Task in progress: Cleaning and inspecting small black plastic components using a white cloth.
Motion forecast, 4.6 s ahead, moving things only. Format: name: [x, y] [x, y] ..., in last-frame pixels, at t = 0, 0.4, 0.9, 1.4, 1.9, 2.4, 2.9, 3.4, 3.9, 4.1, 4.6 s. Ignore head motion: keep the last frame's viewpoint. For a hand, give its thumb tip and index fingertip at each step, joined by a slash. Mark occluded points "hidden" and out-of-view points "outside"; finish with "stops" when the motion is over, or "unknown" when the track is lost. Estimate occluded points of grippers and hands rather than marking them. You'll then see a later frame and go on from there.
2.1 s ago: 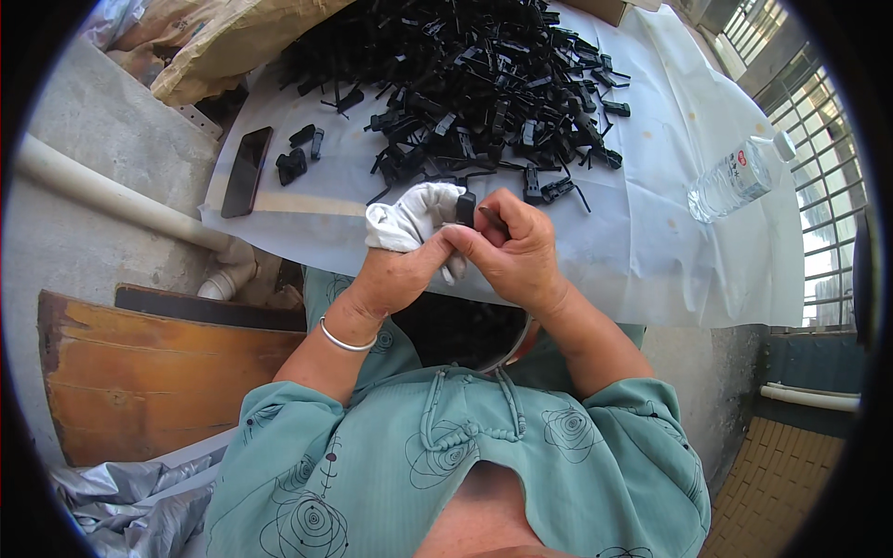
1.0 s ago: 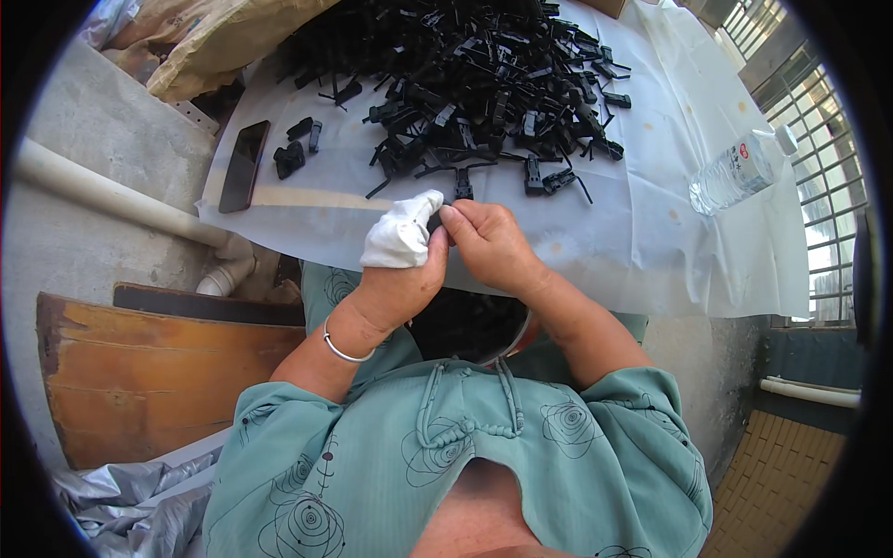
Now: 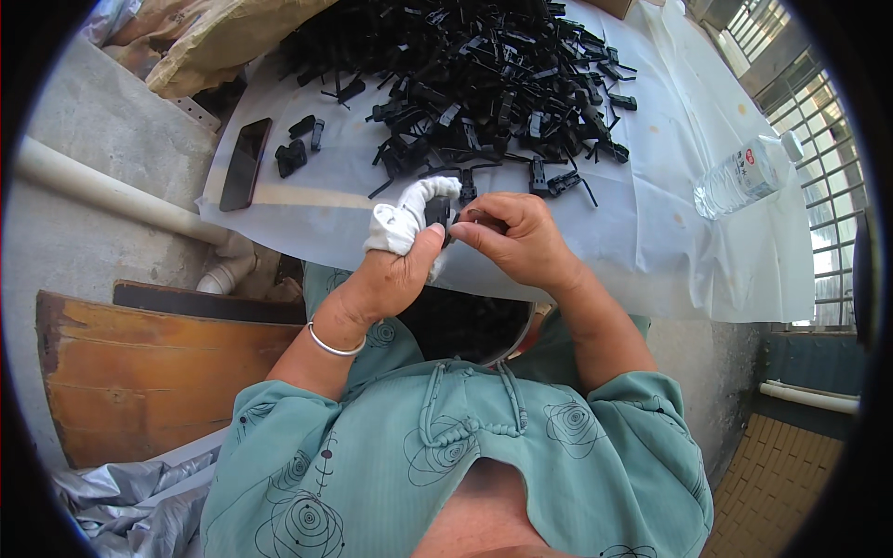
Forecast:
black plastic component: [437, 215] [439, 219] [433, 226] [413, 219] [302, 126] stops
black plastic component: [466, 186] [466, 186] [466, 186] [466, 186] [481, 193] [501, 194] [496, 156] [504, 172] [489, 171] [477, 168] [423, 111]
left hand: [439, 223]/[447, 187] [441, 237]/[449, 207] [433, 244]/[443, 215] [411, 225]/[415, 195] [402, 196]/[415, 169] [480, 203]/[496, 178] [486, 166]/[488, 147] [492, 181]/[499, 155] [484, 182]/[489, 153] [477, 183]/[478, 151] [422, 121]/[421, 99]
right hand: [459, 227]/[465, 222] [448, 221]/[464, 233] [441, 236]/[453, 244] [426, 227]/[443, 230] [483, 207]/[505, 194] [495, 208]/[506, 179] [479, 197]/[488, 185] [504, 149]/[518, 158] [489, 172]/[498, 194] [480, 169]/[490, 193] [511, 159]/[514, 139]

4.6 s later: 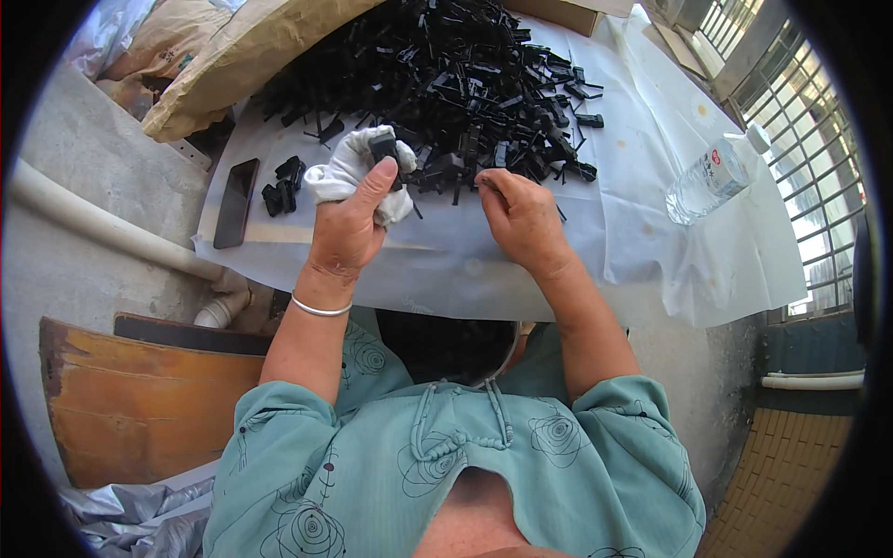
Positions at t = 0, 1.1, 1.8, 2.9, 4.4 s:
black plastic component: [385, 155] [412, 229] [354, 210] [301, 182] [301, 182]
black plastic component: hidden hidden hidden [417, 224] [392, 242]
left hand: [389, 162]/[388, 141] [420, 247]/[433, 221] [367, 223]/[368, 189] [426, 235]/[428, 208] [401, 256]/[408, 230]
right hand: [480, 189]/[481, 169] [428, 238]/[438, 257] [406, 227]/[415, 230] [423, 217]/[447, 226] [401, 247]/[415, 255]

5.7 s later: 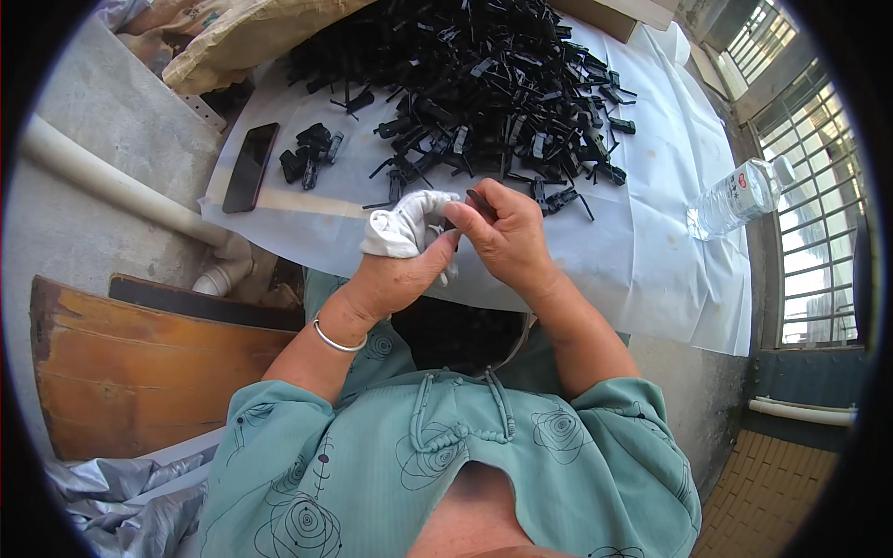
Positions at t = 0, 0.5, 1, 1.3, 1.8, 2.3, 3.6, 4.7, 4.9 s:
black plastic component: [449, 223] [430, 218] [407, 203] [419, 223] [408, 224] hidden [302, 175] stops
black plastic component: [396, 184] [396, 184] [396, 184] [396, 184] [396, 184] [411, 189] [427, 216] [420, 218] [414, 215]
small thin trimming blade: [480, 205] [470, 218] [461, 230] [463, 225] hidden hidden hidden [457, 218] [450, 216]
left hand: [452, 234]/[456, 203] [438, 228]/[437, 198] [413, 209]/[422, 179] [416, 227]/[434, 198] [416, 238]/[424, 213] [337, 181]/[336, 150] [433, 226]/[432, 198] [423, 230]/[437, 203] [424, 232]/[433, 211]
right hand: [450, 206]/[476, 211] [437, 211]/[447, 231] [445, 237]/[442, 225] [437, 239]/[442, 232] [420, 227]/[433, 242] [427, 215]/[434, 209] [435, 217]/[439, 237] [436, 222]/[444, 219] [436, 220]/[448, 224]

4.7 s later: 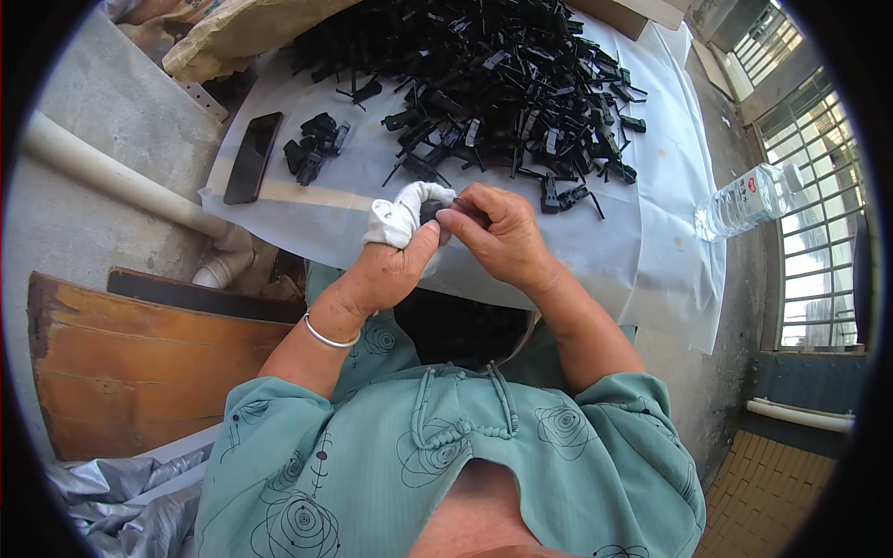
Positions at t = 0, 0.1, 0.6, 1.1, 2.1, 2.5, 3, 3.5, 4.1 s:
black plastic component: [433, 212] [426, 208] [381, 177] [342, 154] stops
black plastic component: [420, 167] [420, 167] [420, 167] [452, 208] [448, 215] [417, 193] [441, 216] [416, 211] [349, 129]
black plastic component: hidden hidden hidden [434, 157] [434, 157] [434, 157] [434, 157] [434, 157] [458, 205]
small thin trimming blade: [469, 212] [462, 210] [438, 204] hidden hidden [475, 222] [479, 213] hidden hidden
left hand: [434, 223]/[449, 196] [435, 226]/[444, 205] [385, 193]/[393, 155] [439, 210]/[456, 177] [451, 224]/[452, 194] [428, 202]/[433, 174] [442, 229]/[457, 204] [420, 224]/[428, 197] [429, 201]/[453, 176]
right hand: [448, 216]/[456, 213] [448, 214]/[460, 219] [420, 208]/[434, 204] [466, 218]/[469, 195] [455, 214]/[457, 231] [464, 229]/[465, 213] [456, 210]/[464, 207] [422, 214]/[435, 223] [464, 225]/[480, 206]

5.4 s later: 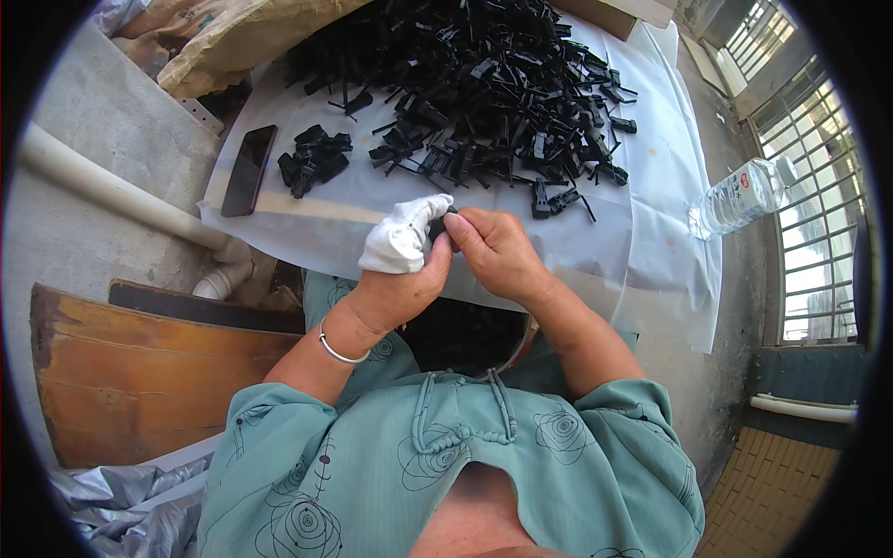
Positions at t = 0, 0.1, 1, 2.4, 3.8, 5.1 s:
black plastic component: hidden hidden hidden [508, 183] [453, 220] [429, 225]
left hand: [448, 235]/[443, 206] [448, 224]/[440, 190] [436, 229]/[443, 201] [429, 183]/[431, 165] [456, 234]/[456, 209] [435, 241]/[440, 215]
right hand: [447, 220]/[452, 238] [457, 214]/[457, 225] [436, 217]/[450, 228] [507, 190]/[512, 175] [462, 220]/[470, 233] [436, 230]/[445, 242]

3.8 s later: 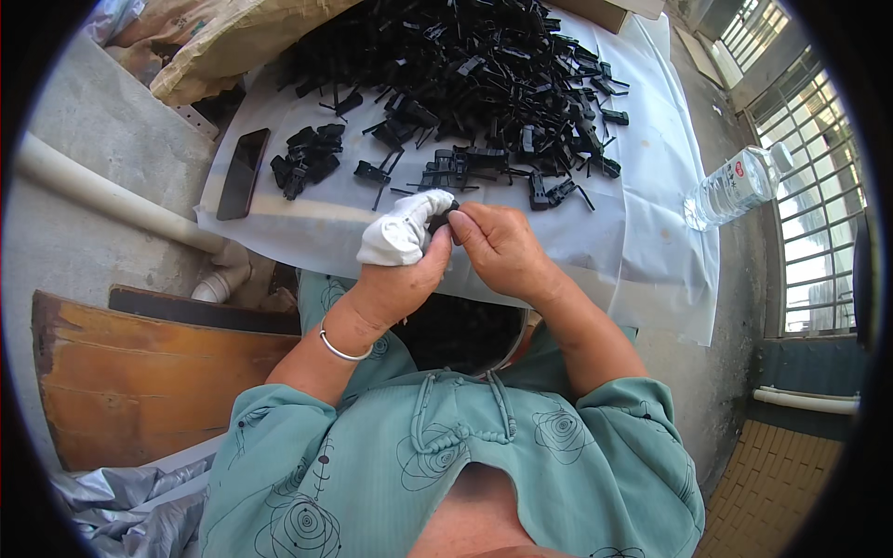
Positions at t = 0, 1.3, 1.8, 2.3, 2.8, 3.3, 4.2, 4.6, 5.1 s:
black plastic component: [441, 218] [416, 224] [406, 226] [341, 165] stops
black plastic component: hidden hidden hidden [443, 182] [421, 204] [416, 191] [440, 210] [434, 219] [447, 214]
left hand: [446, 232]/[445, 207] [424, 240]/[429, 213] [413, 241]/[422, 220] [362, 193]/[362, 172] [425, 210]/[410, 185] [404, 208]/[415, 195] [440, 229]/[439, 203] [443, 230]/[440, 200] [448, 230]/[449, 199]
right hand: [451, 218]/[459, 230] [424, 228]/[435, 240] [415, 231]/[426, 245] [449, 212]/[461, 208] [451, 243]/[458, 237] [442, 233]/[447, 222] [454, 210]/[463, 217] [441, 210]/[448, 232] [455, 217]/[465, 236]

